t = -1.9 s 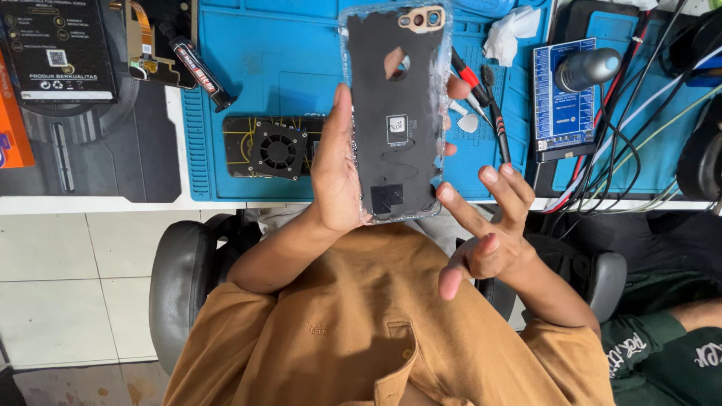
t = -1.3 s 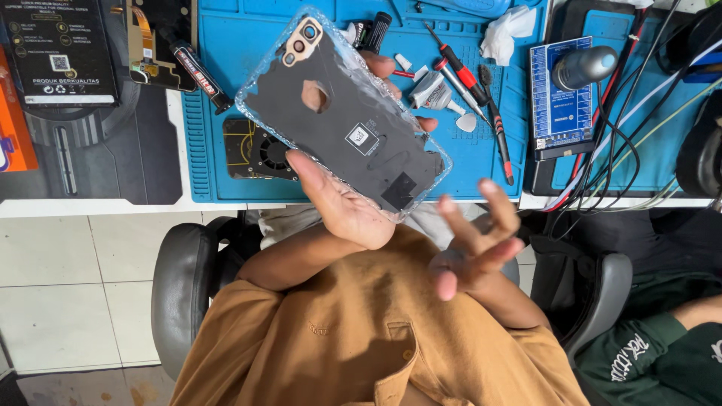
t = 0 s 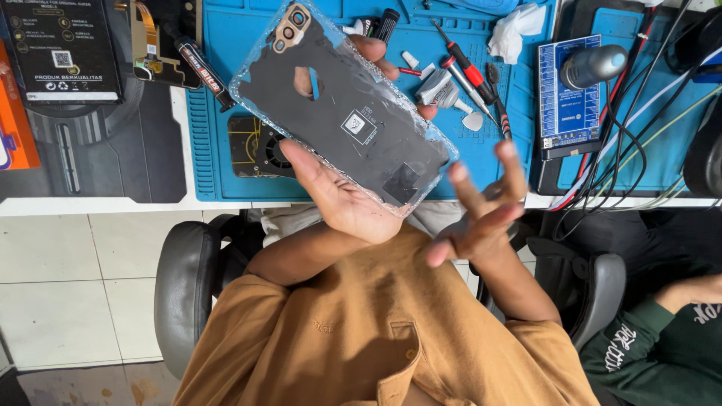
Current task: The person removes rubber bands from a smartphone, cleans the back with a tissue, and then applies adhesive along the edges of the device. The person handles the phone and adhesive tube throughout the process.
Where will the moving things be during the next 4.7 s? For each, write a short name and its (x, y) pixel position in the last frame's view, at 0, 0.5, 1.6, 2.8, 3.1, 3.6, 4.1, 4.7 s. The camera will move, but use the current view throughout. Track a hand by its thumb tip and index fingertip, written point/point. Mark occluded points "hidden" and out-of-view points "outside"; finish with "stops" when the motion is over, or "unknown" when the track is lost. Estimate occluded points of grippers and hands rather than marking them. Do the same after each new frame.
black phone back cover: (344, 111) (367, 115) (427, 215) (436, 165) (433, 156) (433, 146) (430, 145) (430, 127)
left hand: (275, 148)/(320, 66) (308, 165)/(368, 68) (393, 182)/(465, 214) (380, 151)/(440, 154) (378, 141)/(441, 128) (375, 132)/(441, 122) (371, 128)/(436, 127) (370, 122)/(440, 99)
right hand: (426, 265)/(515, 204) (415, 240)/(607, 151) (498, 236)/(699, 84) (453, 237)/(583, 197) (439, 264)/(533, 219) (460, 252)/(550, 189) (468, 240)/(570, 182) (507, 261)/(557, 143)

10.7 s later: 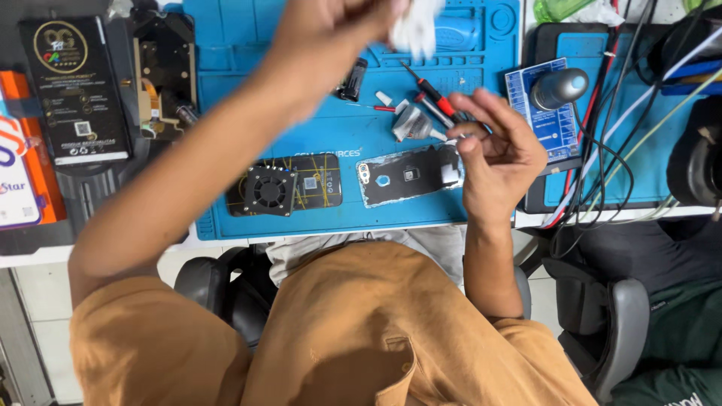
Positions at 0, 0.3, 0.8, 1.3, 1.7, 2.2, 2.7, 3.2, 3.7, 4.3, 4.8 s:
crumpled white tissue: (416, 25) (406, 124) (348, 156) (357, 149) (342, 157) (265, 94) (320, 125) (336, 141) (325, 148) (285, 135) (335, 158)
left hand: (401, 0)/outside (379, 133)/(397, 111) (348, 153)/(354, 143) (358, 163)/(355, 114) (351, 149)/(358, 133) (279, 89)/(265, 45) (326, 118)/(314, 81) (351, 138)/(325, 95) (333, 134)/(316, 107) (282, 125)/(263, 99) (334, 146)/(315, 121)
right hand: (464, 125)/(483, 94) (383, 144)/(451, 53) (363, 142)/(437, 72) (338, 188)/(347, 121) (488, 127)/(374, 149) (474, 94)/(392, 78) (418, 187)/(369, 98) (464, 148)/(382, 93) (414, 202)/(397, 93) (409, 199)/(368, 105) (472, 149)/(369, 96)

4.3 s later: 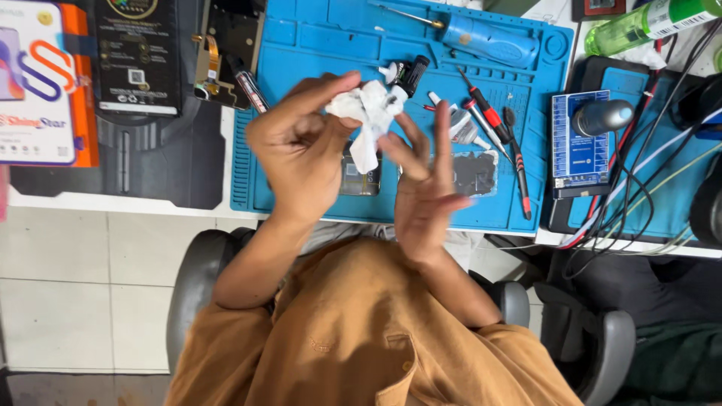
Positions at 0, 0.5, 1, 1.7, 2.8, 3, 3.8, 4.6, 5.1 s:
crumpled white tissue: (368, 116) (416, 148) (391, 124) (423, 141) (336, 79) (298, 115) stops
smartphone wrapped in rubber bands: (360, 175) (360, 175) (360, 175) (360, 175) (360, 175) (360, 175) (314, 182) (299, 142) (384, 141)
small black square fan: (307, 171) (307, 171) (307, 171) (307, 171) (307, 171) (304, 176) (363, 167) (350, 74) (352, 82)
left hand: (361, 105)/(353, 75) (407, 136)/(401, 108) (391, 123)/(381, 89) (414, 135)/(405, 103) (327, 87)/(294, 19) (298, 158)/(281, 113) (304, 215)/(272, 129) (226, 87)/(322, 68) (332, 87)/(418, 88)
right hand: (487, 200)/(444, 101) (547, 161)/(440, 92) (604, 191)/(551, 73) (554, 207)/(504, 82) (380, 153)/(384, 128) (325, 208)/(324, 139) (365, 204)/(372, 133) (344, 107)/(350, 43) (435, 116)/(448, 98)

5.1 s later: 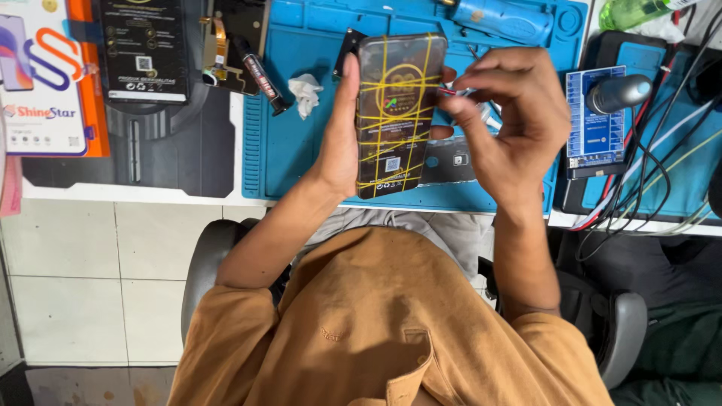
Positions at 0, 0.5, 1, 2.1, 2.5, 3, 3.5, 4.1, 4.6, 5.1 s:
smartphone wrapped in rubber bands: (396, 116) (441, 125) (416, 139) (317, 87) (386, 136) (425, 120) (425, 110) stops
small white tube cap: (445, 75) (445, 75) (445, 75) (445, 78) (443, 59) (441, 32) (393, 25) (388, 29) stops
yellow rubber band: (420, 86) (452, 105) (483, 21) (419, 14) stops
left hand: (341, 60)/(430, 63) (411, 77)/(465, 78) (397, 78)/(450, 98) (245, 55)/(331, 39) (369, 91)/(408, 94) (424, 106)/(421, 84) (423, 98)/(413, 80) (418, 95)/(409, 75) (419, 93)/(409, 71) (420, 93)/(409, 67)
right hand: (448, 90)/(463, 70) (482, 101)/(487, 95) (509, 23)/(516, 21) (448, 80)/(454, 60) (450, 77)/(445, 68) (441, 33)/(439, 20) (395, 15)/(394, 7) (386, 18)/(389, 13) (389, 16)/(390, 13) (385, 20)/(381, 13)

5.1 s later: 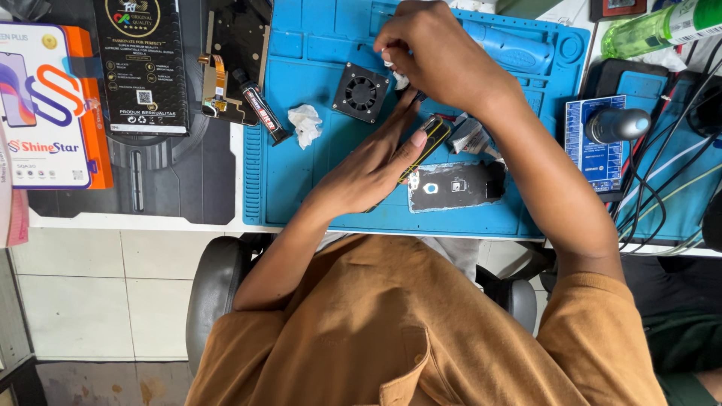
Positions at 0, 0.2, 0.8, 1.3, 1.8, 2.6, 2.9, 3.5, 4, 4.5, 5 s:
smartphone wrapped in rubber bands: (424, 145) (425, 145) (420, 149) (416, 152) (417, 156) (407, 160) (400, 160) (376, 147) (370, 169) (341, 185) (332, 192)
small white tube cap: (387, 60) (384, 58) (386, 71) (387, 71) (390, 73) (391, 76) (395, 70) (396, 73) stops
yellow rubber band: hidden hidden hidden hidden hidden hidden hidden (385, 155) (380, 157) (351, 148) (341, 172)
left hand: (420, 135)/(411, 98) (420, 135)/(412, 98) (419, 131)/(412, 95) (418, 132)/(411, 93) (419, 133)/(416, 95) (415, 128)/(415, 99) (406, 124)/(413, 99) (327, 110)/(400, 102) (324, 136)/(388, 136) (296, 147)/(369, 146) (291, 162)/(361, 163)
right hand: (386, 53)/(383, 45) (386, 56)/(380, 48) (392, 70)/(387, 60) (389, 75)/(397, 63) (390, 79)/(398, 68) (396, 80)/(397, 71) (394, 81)/(411, 71) (409, 162)/(418, 145) (420, 148)/(415, 140) (399, 130)/(389, 130) (377, 162)/(371, 157)

